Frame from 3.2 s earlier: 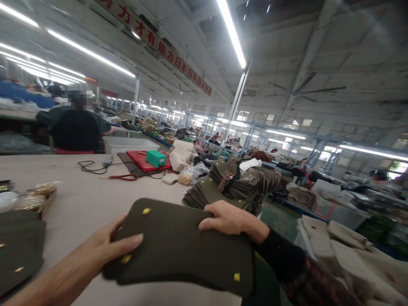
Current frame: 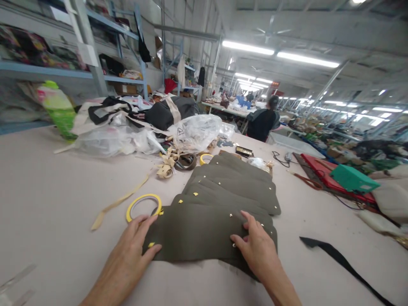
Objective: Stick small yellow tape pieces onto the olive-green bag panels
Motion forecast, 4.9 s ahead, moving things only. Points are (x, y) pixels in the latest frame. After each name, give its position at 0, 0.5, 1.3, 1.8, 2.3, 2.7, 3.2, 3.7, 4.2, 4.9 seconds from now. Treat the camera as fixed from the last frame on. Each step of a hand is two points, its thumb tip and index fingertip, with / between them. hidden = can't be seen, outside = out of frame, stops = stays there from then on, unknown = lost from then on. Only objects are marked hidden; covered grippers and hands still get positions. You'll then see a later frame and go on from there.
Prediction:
yellow tape roll: (144, 209) (144, 209) (142, 209) (215, 269) outside (248, 300) (236, 291) (235, 281) (227, 273) (221, 259)
olive-green bag panel: (191, 234) (188, 241) (209, 264) stops
left hand: (154, 240)/(155, 218) (155, 240)/(154, 222) (144, 224)/(148, 214) (207, 291)/(214, 264) outside outside outside outside outside (232, 292)/(237, 296)
right hand: (235, 235)/(240, 213) (232, 246)/(234, 230) (274, 277)/(268, 266) (262, 301)/(253, 284) outside/(255, 289) outside outside outside outside (268, 290)/(266, 302)

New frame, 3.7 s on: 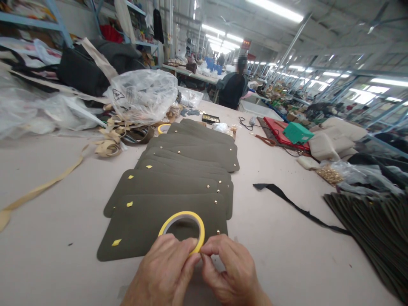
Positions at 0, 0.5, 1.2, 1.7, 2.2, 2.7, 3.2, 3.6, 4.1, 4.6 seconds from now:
yellow tape roll: (182, 235) (174, 231) (179, 219) (177, 220) (177, 220) (176, 232) (180, 241) (185, 229) (184, 222) (182, 222)
left hand: (193, 257)/(199, 252) (195, 252)/(202, 253) (189, 242)/(194, 243) (189, 243)/(194, 244) (187, 240)/(193, 243) (192, 245)/(197, 217) (196, 257)/(206, 256) (201, 245)/(205, 253) (197, 248)/(199, 250) (197, 248)/(199, 250)
right hand: (210, 253)/(203, 260) (210, 245)/(207, 254) (221, 231)/(218, 240) (225, 229)/(222, 226) (221, 230)/(217, 238) (217, 242)/(209, 238) (212, 253)/(205, 259) (212, 228)/(212, 233) (215, 213)/(211, 217) (216, 218)/(213, 222)

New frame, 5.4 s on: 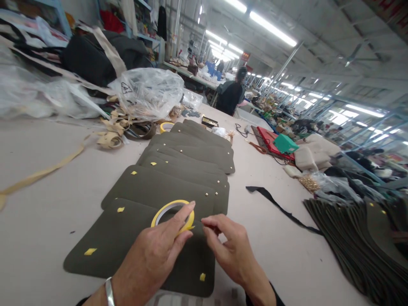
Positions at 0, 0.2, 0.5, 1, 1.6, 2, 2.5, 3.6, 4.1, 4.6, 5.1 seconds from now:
yellow tape roll: (173, 220) (175, 224) (175, 227) (175, 209) (174, 211) (173, 211) (172, 209) (176, 218) (174, 212) (173, 213) (156, 219)
olive-green bag panel: (163, 193) (163, 193) (163, 193) (163, 193) (163, 193) (163, 193) (161, 192) (161, 202) stops
left hand: (189, 231)/(194, 204) (190, 238)/(194, 215) (188, 239)/(195, 242) (189, 225)/(192, 229) (183, 228)/(189, 231) (183, 226)/(189, 231) (183, 225)/(189, 228) (190, 230)/(194, 237) (181, 231)/(189, 233) (179, 232)/(189, 233) (165, 239)/(176, 235)
right hand: (208, 231)/(200, 228) (201, 237)/(191, 235) (204, 238)/(195, 243) (208, 212)/(206, 216) (203, 219)/(200, 224) (207, 221)/(204, 225) (203, 217)/(201, 220) (203, 229)/(198, 233) (213, 204)/(208, 208) (215, 204)/(212, 199) (209, 204)/(208, 208)

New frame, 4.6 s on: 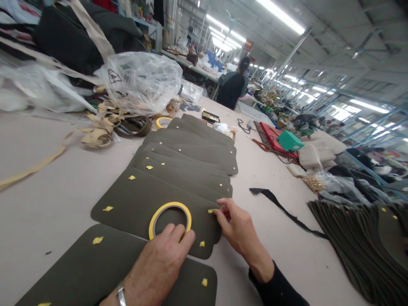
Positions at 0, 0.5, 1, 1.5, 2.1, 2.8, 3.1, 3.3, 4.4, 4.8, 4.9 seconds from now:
yellow tape roll: (170, 223) (150, 231) (152, 237) (167, 213) (184, 227) (182, 210) stops
olive-green bag panel: (157, 209) (157, 209) (154, 214) (157, 230) (154, 233) stops
olive-green bag panel: (177, 185) (177, 185) (177, 185) (176, 202) (172, 203) stops
left hand: (177, 245)/(189, 246) (161, 254)/(173, 249) (172, 253)/(180, 248) (186, 229)/(189, 222) (200, 252)/(206, 230) (194, 227)/(199, 229) (190, 229)/(196, 230) stops
right hand: (217, 211)/(214, 205) (210, 210)/(210, 214) (211, 214)/(207, 215) (228, 222)/(220, 219) (207, 248)/(199, 247) (223, 210)/(220, 214) (220, 209)/(216, 213) (218, 209)/(215, 208) (220, 208)/(216, 206) (220, 214)/(217, 217) (218, 212)/(216, 216)

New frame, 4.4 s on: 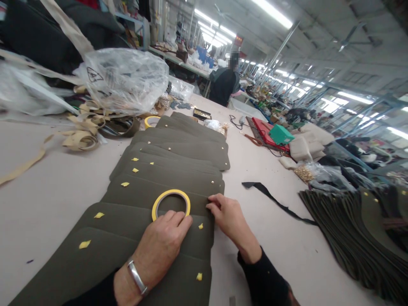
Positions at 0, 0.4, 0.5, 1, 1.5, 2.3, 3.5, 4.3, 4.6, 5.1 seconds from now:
yellow tape roll: (171, 209) (172, 208) (172, 208) (172, 217) (174, 225) (184, 226) (172, 216) (171, 218) (170, 221) (167, 230)
olive-green bag panel: (161, 199) (161, 199) (161, 199) (161, 199) (161, 199) (161, 199) (161, 199) (161, 199) (161, 199) (154, 218)
left hand: (181, 227)/(188, 228) (181, 227)/(188, 228) (181, 226)/(189, 226) (188, 232)/(191, 209) (190, 247)/(194, 228) (195, 244)/(199, 246) (189, 230)/(195, 229) (187, 234)/(193, 233) (180, 237)/(190, 235) (179, 249)/(189, 242)
right hand: (212, 204)/(208, 202) (212, 210)/(210, 212) (211, 208)/(209, 212) (205, 225)/(196, 220) (201, 240)/(192, 242) (205, 222)/(204, 224) (209, 237)/(205, 243) (208, 240)/(205, 249) (208, 236)/(203, 239) (208, 236)/(204, 239)

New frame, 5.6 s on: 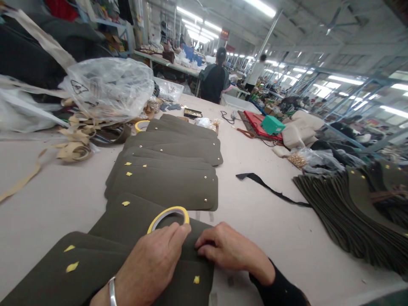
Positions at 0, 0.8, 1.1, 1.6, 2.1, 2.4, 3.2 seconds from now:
yellow tape roll: (169, 226) (176, 214) (180, 204) (183, 197) (181, 198) (181, 198) (178, 199)
olive-green bag panel: (163, 189) (163, 189) (163, 189) (163, 189) (163, 189) (163, 189) (158, 198)
left hand: (179, 241)/(191, 235) (190, 228)/(198, 223) (199, 217)/(200, 223) (193, 212)/(196, 214) (193, 213)/(195, 215) (192, 213)/(195, 216) (189, 211)/(195, 212)
right hand: (205, 250)/(197, 255) (203, 226)/(196, 230) (205, 211)/(203, 215) (208, 200)/(206, 205) (210, 199)/(209, 192) (209, 204)/(206, 209) (208, 219)/(203, 224)

